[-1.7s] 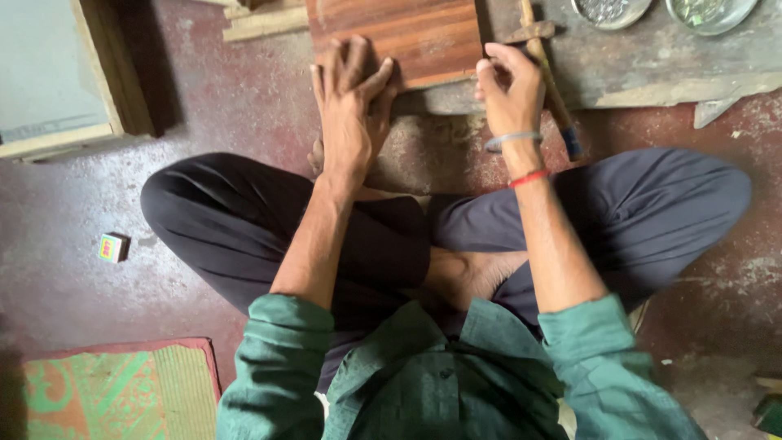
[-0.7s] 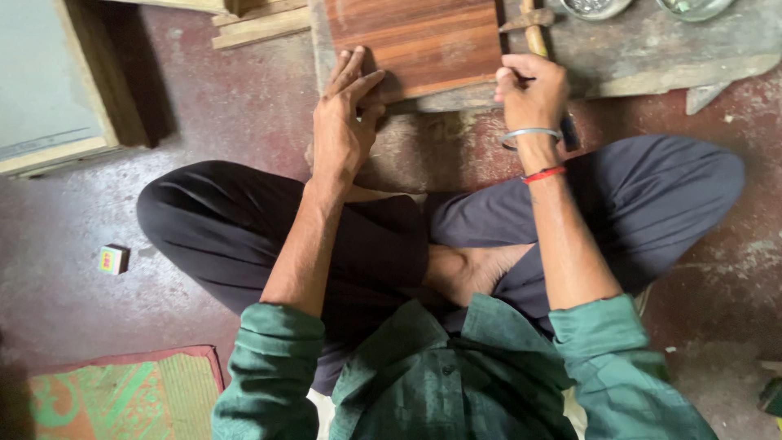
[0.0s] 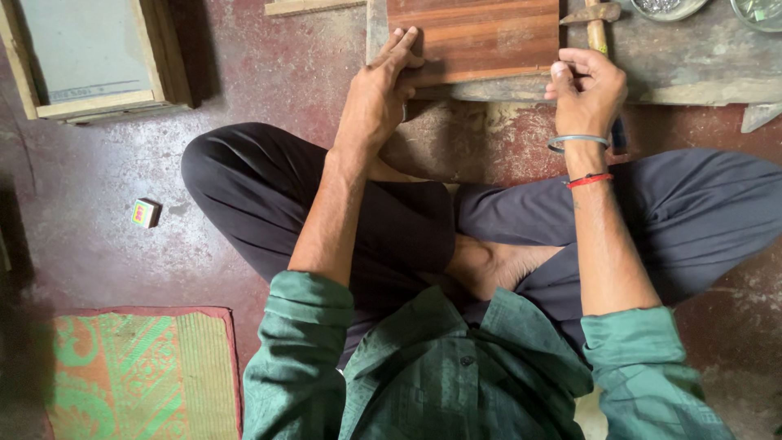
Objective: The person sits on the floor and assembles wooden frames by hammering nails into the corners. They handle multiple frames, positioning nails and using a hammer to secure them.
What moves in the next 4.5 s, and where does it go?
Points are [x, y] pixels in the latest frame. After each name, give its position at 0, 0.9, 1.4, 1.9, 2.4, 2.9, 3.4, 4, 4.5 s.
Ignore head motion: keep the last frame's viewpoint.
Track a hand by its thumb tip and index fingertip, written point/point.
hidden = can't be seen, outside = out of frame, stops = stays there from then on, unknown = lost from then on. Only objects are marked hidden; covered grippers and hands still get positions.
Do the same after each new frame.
left hand: [407, 87]/[422, 59] [406, 83]/[421, 65] [410, 85]/[421, 67] [408, 87]/[418, 61] [401, 70]/[398, 60] [410, 87]/[395, 53] [413, 83]/[376, 45] [414, 80]/[391, 52] [415, 84]/[388, 51]

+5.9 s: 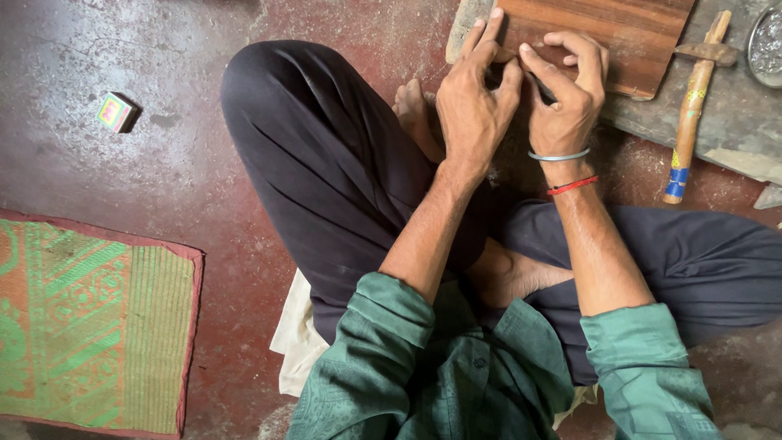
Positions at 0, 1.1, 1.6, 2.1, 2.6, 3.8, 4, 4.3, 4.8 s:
wooden-handled hammer with blue tape: [696, 93] [696, 93] [706, 92] [686, 77] [557, 65] [537, 78] [567, 68] [562, 61] [534, 76]
left hand: [509, 64]/[497, 46] [509, 64]/[500, 64] [508, 68]/[505, 63] [504, 69]/[496, 64] stops
right hand: [524, 70]/[522, 49] [521, 65]/[523, 43] [688, 104]/[736, 73] [672, 103]/[659, 93] [555, 81]/[565, 50] [553, 89]/[562, 58] [562, 81]/[570, 51] [561, 80]/[568, 51] [549, 86]/[556, 57]

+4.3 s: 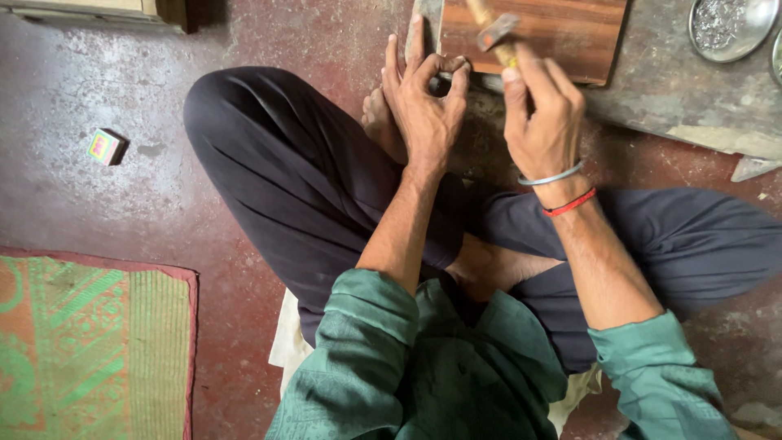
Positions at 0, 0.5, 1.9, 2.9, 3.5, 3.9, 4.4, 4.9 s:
wooden-handled hammer with blue tape: [508, 57] [485, 74] [513, 97] [471, 72] [504, 63] [522, 63] [473, 74] [488, 56]
left hand: [462, 75]/[456, 71] [462, 75]/[454, 71] [438, 63]/[389, 32] [435, 56]/[396, 34] stops
right hand: [508, 75]/[513, 48] [499, 82]/[503, 54] [499, 113]/[513, 90] [469, 84]/[480, 54] [485, 85]/[499, 51] [496, 86]/[505, 52] [471, 83]/[485, 52] [473, 81]/[493, 48]

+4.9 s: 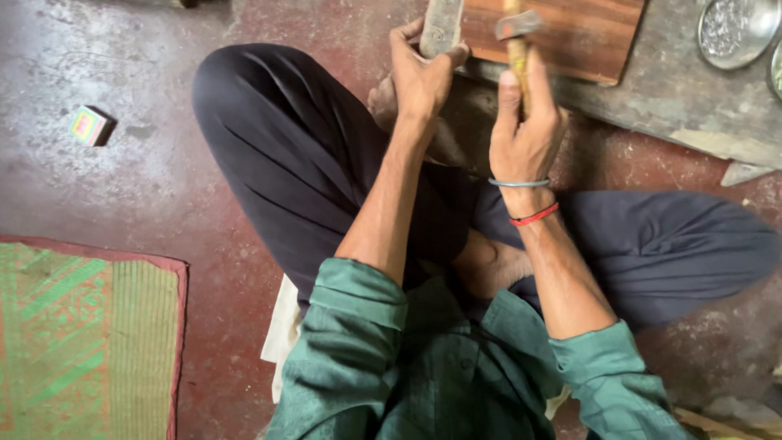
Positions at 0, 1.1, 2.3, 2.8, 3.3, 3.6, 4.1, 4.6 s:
reddish-brown wood-grain frame panel: [560, 37] [560, 37] [560, 37] [560, 37] [560, 37] [554, 27] [534, 14] [540, 11]
wooden-handled hammer with blue tape: [519, 56] [695, 101] [675, 121] stops
left hand: [460, 51]/[422, 27] [495, 76]/[504, 32] [503, 60]/[527, 35] [510, 94]/[502, 81] [534, 91]/[528, 79] [529, 80]/[523, 75] [542, 70]/[531, 78] [563, 68]/[556, 74]
right hand: [505, 80]/[526, 49] [684, 119]/[720, 90] [692, 67]/[701, 66] unknown

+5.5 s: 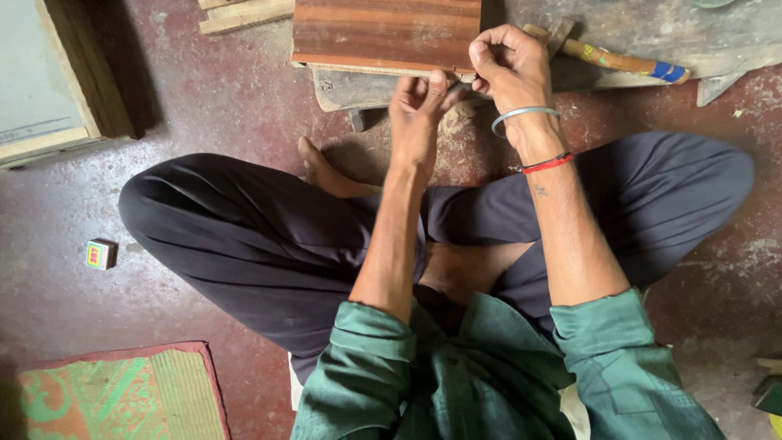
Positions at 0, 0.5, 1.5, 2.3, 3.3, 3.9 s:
reddish-brown wood-grain frame panel: [386, 34] [386, 37] [399, 50] stops
left hand: [435, 77]/[438, 84] [432, 70]/[432, 68] [444, 86]/[439, 90] [442, 81]/[443, 101] [438, 120]/[434, 123] [456, 121]/[472, 101]
right hand: [472, 47]/[472, 51] [470, 47]/[471, 51] [482, 58]/[486, 61] [493, 55]/[499, 56] [497, 110]/[495, 100] [489, 102]/[498, 77]

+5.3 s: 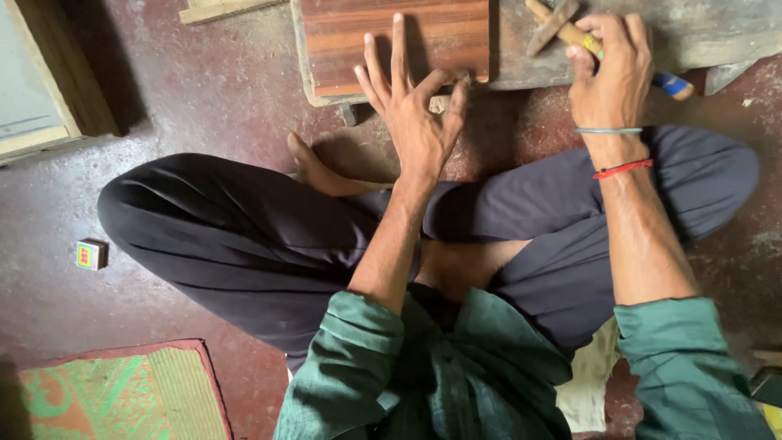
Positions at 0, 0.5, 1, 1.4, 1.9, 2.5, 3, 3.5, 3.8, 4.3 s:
wooden-handled hammer with blue tape: [588, 43] [502, 64] [488, 75] [483, 77] [496, 79] [503, 74] [481, 87] [493, 82] [491, 78] [480, 82]
right hand: [576, 57]/[584, 35] [493, 67]/[498, 53] [482, 87]/[492, 60] [484, 87]/[492, 56] [494, 88]/[502, 57] [494, 87]/[502, 58] [484, 94]/[489, 63] stops

